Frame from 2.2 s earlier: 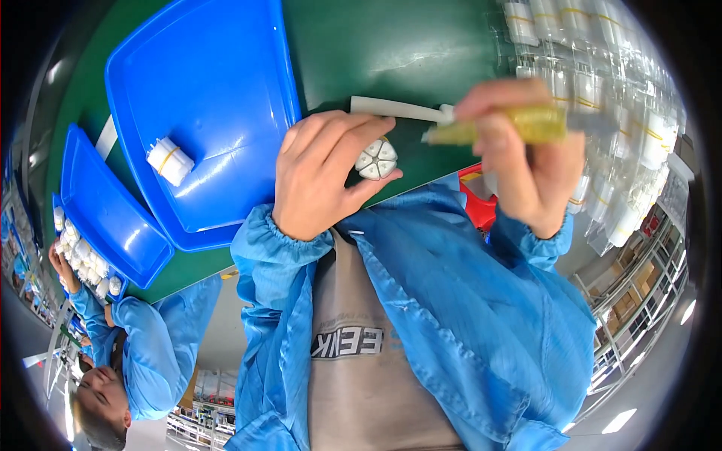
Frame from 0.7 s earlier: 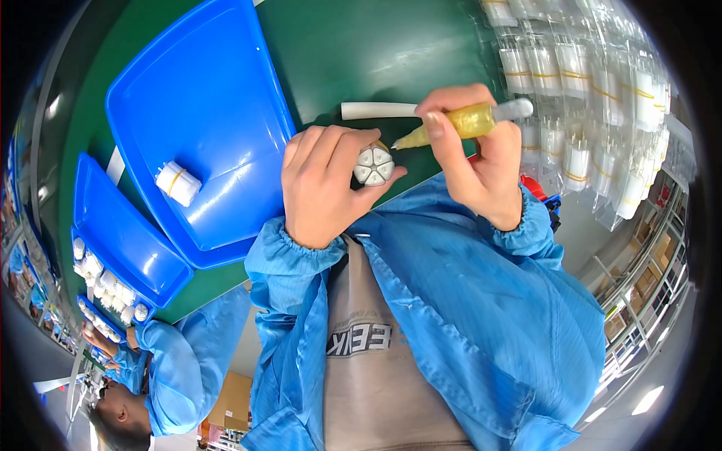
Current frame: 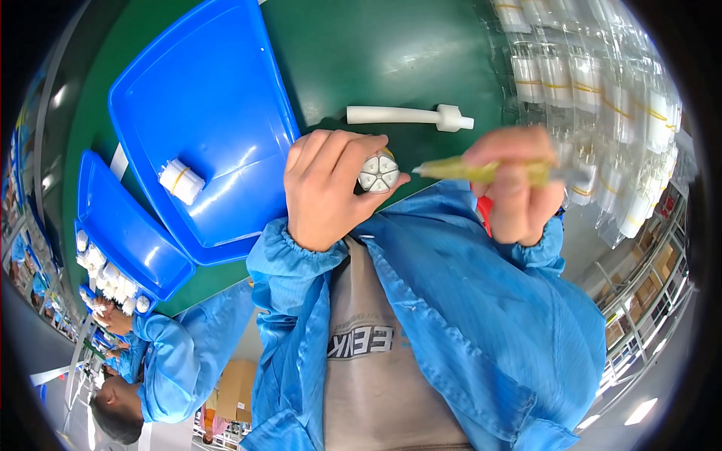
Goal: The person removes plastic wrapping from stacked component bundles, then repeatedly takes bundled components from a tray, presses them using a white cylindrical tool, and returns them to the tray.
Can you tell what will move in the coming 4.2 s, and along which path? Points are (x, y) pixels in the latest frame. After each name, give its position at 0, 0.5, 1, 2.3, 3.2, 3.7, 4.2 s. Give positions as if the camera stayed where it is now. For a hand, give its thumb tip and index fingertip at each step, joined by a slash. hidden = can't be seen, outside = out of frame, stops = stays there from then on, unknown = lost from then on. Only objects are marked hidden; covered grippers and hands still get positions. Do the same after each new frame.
yellow glue applicator: (496, 171) (447, 188) outside stops
white cylindrical pressing tool: (411, 116) (411, 116) (411, 116) (465, 189) (440, 183) (435, 193) (439, 185)
banded white component bundle: (378, 171) (386, 169) (380, 169) (387, 160) (378, 160) stops
left hand: (394, 177)/(379, 144) (386, 173)/(384, 146) (395, 175)/(381, 146) (382, 163)/(383, 132) (386, 165)/(372, 128) (373, 177)/(384, 137) (377, 177)/(381, 140)
right hand: (497, 159)/(477, 143) (418, 176)/(419, 172) (471, 83)/(460, 59) (530, 185)/(500, 191) (470, 174)/(463, 190) (432, 179)/(438, 195) (454, 172)/(457, 182)

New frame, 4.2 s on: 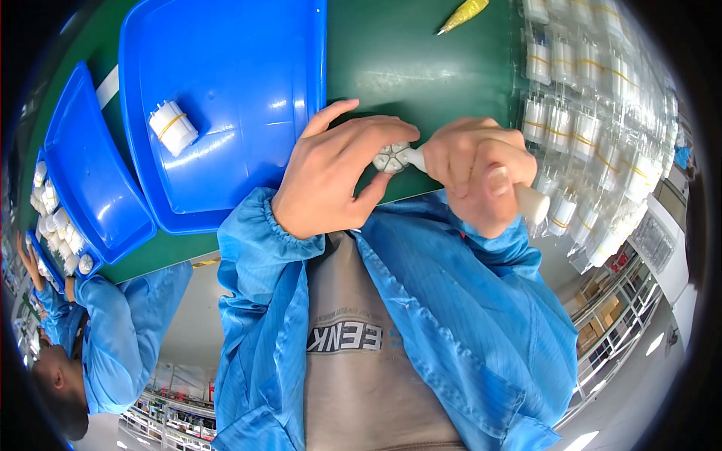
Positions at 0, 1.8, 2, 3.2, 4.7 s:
white cylindrical pressing tool: (476, 183) (674, 314) (666, 276) (530, 186) (496, 172)
banded white component bundle: (391, 156) (685, 272) (683, 245) hidden hidden
banded white component bundle: (173, 127) (173, 127) (172, 125) (411, 139) (413, 145)
left hand: (387, 170)/(408, 135) (159, 116)/(114, 86) (205, 111)/(159, 89) (396, 151)/(431, 121) (400, 161)/(437, 110)
right hand: (495, 174)/(477, 188) (665, 295)/(685, 275) (684, 254)/(688, 247) (545, 187)/(511, 198) (497, 172)/(481, 190)

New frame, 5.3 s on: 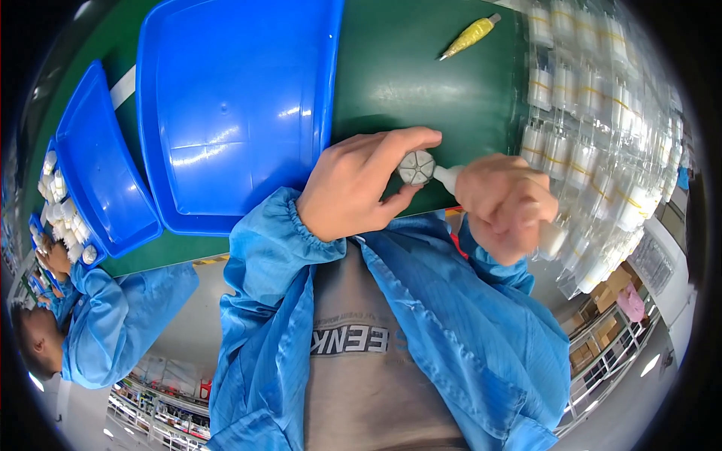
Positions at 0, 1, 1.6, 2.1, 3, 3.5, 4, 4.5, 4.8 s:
white cylindrical pressing tool: (496, 206) (474, 211) (492, 229) (477, 212) (474, 247) (459, 211) (445, 182) (433, 159) (418, 156)
banded white component bundle: (416, 167) (419, 164) (423, 168) (418, 165) (421, 212) (665, 139) hidden hidden hidden
blue plastic tray: (237, 115) (237, 115) (237, 115) (237, 115) (237, 115) (237, 115) (223, 110) (175, 120) (73, 213)
left hand: (411, 189)/(432, 138) (396, 176)/(442, 139) (398, 177)/(444, 139) (403, 180)/(432, 121) (441, 253)/(446, 145) (405, 174)/(407, 130) (187, 162)/(133, 161) (130, 207)/(120, 201) (95, 256)/(99, 250)
right hand: (527, 208)/(494, 219) (498, 211)/(470, 223) (519, 233)/(494, 240) (502, 217)/(475, 229) (433, 249)/(453, 173) (658, 138)/(667, 153) (653, 231)/(658, 201) (405, 153)/(401, 151) (385, 140)/(382, 143)

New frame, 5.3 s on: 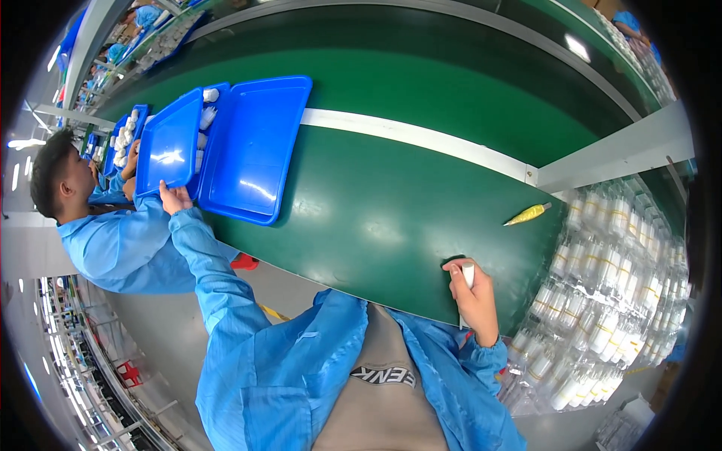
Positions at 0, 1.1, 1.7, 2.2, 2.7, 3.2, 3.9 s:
white cylindrical pressing tool: (467, 288) (471, 287) (471, 285) (487, 296) (503, 313) (508, 310) (500, 311)
blue plastic tray: (169, 144) (182, 126) stops
blue plastic tray of bundles: (208, 126) (190, 140) (276, 151) (392, 190) stops
banded white component bundle: hidden hidden hidden (356, 207) (364, 202) (455, 291) (452, 293)
left hand: (162, 180)/(169, 177) (183, 191)/(178, 192) (277, 249)/(271, 219) (349, 285)/(361, 289) (384, 216)/(368, 183) (450, 297)/(474, 276) (445, 303)/(481, 258)
right hand: (452, 268)/(447, 271) (456, 269)/(449, 272) (458, 262)/(449, 263) (480, 271)/(471, 271) (496, 292)/(487, 290) (518, 304)/(502, 318) (512, 307)/(498, 320)

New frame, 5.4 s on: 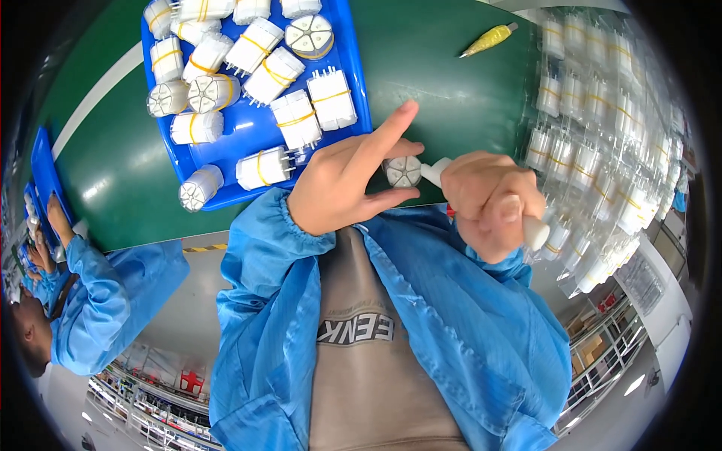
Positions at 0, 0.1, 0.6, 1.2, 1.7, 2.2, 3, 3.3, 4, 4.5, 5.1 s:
white cylindrical pressing tool: (485, 203) (477, 201) (553, 226) (676, 235) (597, 365) (510, 194) (488, 208) (498, 198) (483, 207) (479, 211) (502, 277)
banded white component bundle: (403, 170) (406, 173) (401, 185) (678, 204) hidden hidden hidden hidden hidden hidden hidden
banded white component bundle: (309, 36) (309, 36) (309, 36) (309, 36) (424, 141) (439, 157) (430, 160) (426, 164) (423, 159) (416, 158) (478, 249)
left hand: (409, 200)/(411, 103) (408, 195)/(427, 108) (419, 220)/(400, 113) (319, 76)/(294, 23) (419, 160)/(426, 98) (421, 173)/(451, 129) (421, 180)/(447, 87) (417, 184)/(446, 87) (421, 169)/(445, 83) (421, 178)/(447, 91) (461, 291)/(469, 138)
right hand: (492, 202)/(474, 214) (491, 199)/(470, 210) (528, 270)/(530, 212) (676, 212)/(682, 202) (591, 379)/(579, 352) (525, 182)/(505, 197) (471, 179)/(461, 189) (518, 189)/(491, 202) (476, 182)/(461, 196) (477, 197)/(463, 210) (453, 285)/(495, 205)

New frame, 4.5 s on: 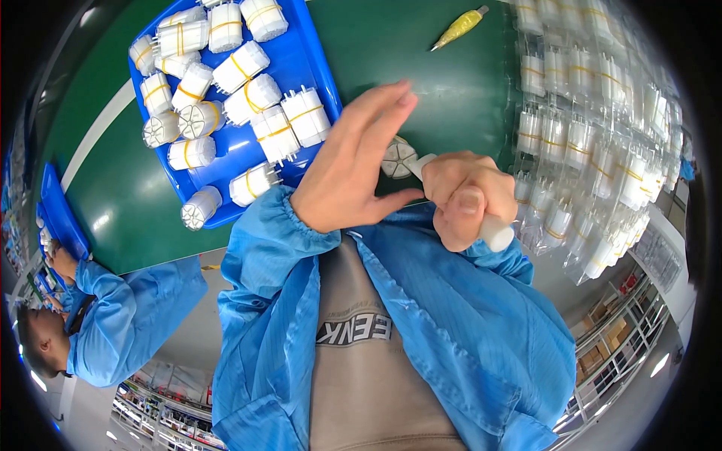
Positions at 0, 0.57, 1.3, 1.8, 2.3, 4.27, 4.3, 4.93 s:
white cylindrical pressing tool: (463, 204) (491, 270) (552, 343) (579, 383) (520, 208) (486, 196) (486, 197) (498, 193)
banded white component bundle: (396, 158) (455, 244) hidden hidden hidden hidden hidden hidden
banded white component bundle: (306, 117) (306, 117) (318, 108) (395, 141) (432, 157) (423, 162) stops
left hand: (408, 177)/(414, 86) (445, 288)/(427, 130) (313, 135)/(324, 91) (410, 164)/(402, 103) (424, 179)/(448, 125) (415, 177)/(443, 90) (416, 173)/(441, 86) (404, 177)/(445, 102)
right hand: (456, 190)/(448, 204) (439, 282)/(470, 195) (657, 104)/(658, 86) (550, 407)/(536, 355) (541, 204)/(514, 216) (483, 167)/(467, 186) (479, 166)/(465, 186) (516, 180)/(493, 198)

